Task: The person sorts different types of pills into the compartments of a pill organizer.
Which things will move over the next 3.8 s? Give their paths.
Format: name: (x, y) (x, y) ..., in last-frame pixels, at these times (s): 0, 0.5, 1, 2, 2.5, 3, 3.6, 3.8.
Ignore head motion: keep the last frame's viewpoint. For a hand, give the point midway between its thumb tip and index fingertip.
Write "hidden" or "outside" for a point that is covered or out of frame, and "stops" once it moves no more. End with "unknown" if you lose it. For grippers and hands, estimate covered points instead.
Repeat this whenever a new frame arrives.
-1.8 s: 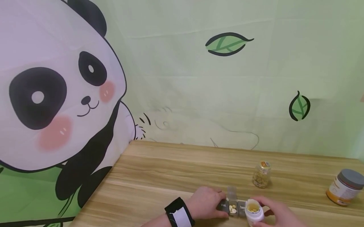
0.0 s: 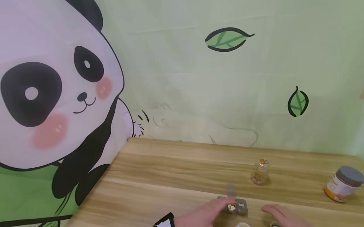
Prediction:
white bottle cap: (276, 225) hidden hidden (245, 224) stops
left hand: (228, 208) (239, 224) (239, 224) (233, 225) (236, 222) (236, 224) stops

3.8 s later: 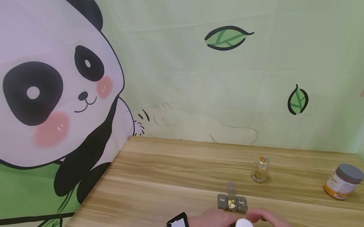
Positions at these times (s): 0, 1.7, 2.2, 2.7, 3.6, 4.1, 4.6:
small white pill bottle with orange label: hidden hidden hidden hidden hidden (276, 216) (286, 195)
white bottle cap: (244, 223) (244, 223) (243, 223) (243, 223) (267, 215) (279, 211) (290, 187)
left hand: (237, 223) (233, 222) (235, 224) (225, 216) (223, 210) stops
right hand: (241, 211) (238, 210) (233, 215) (229, 213) unknown

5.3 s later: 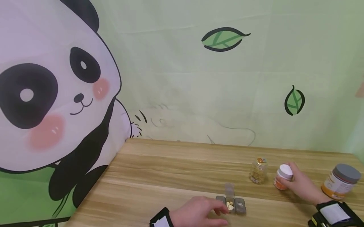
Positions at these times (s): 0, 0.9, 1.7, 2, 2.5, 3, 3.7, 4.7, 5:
left hand: (222, 210) (217, 195) stops
right hand: (269, 167) (230, 173) (220, 180) (221, 181) (222, 191) (221, 202) stops

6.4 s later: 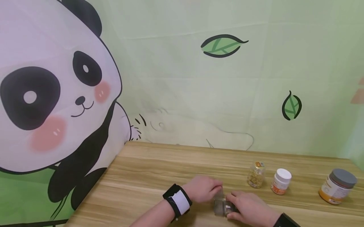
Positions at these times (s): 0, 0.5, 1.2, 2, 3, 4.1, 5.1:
gray jar lid with orange inside: (344, 177) (344, 177) (344, 177) (343, 177) hidden hidden (229, 224)
left hand: (214, 183) (215, 183) (209, 188) (206, 187) (208, 191) (226, 222) outside
right hand: (221, 204) (221, 204) (235, 196) (324, 163) unknown

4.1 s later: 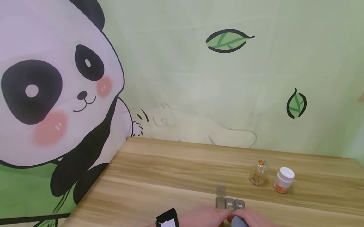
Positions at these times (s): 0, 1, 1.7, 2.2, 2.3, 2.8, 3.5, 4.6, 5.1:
left hand: (228, 219) (223, 225) (224, 226) outside outside (221, 224) (221, 224) (219, 222) (218, 223)

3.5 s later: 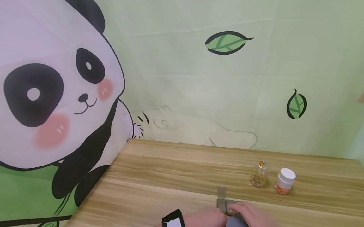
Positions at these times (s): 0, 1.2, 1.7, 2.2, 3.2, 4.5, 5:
gray jar lid with orange inside: (237, 223) (237, 223) (237, 224) (235, 222) hidden (263, 209) (274, 221)

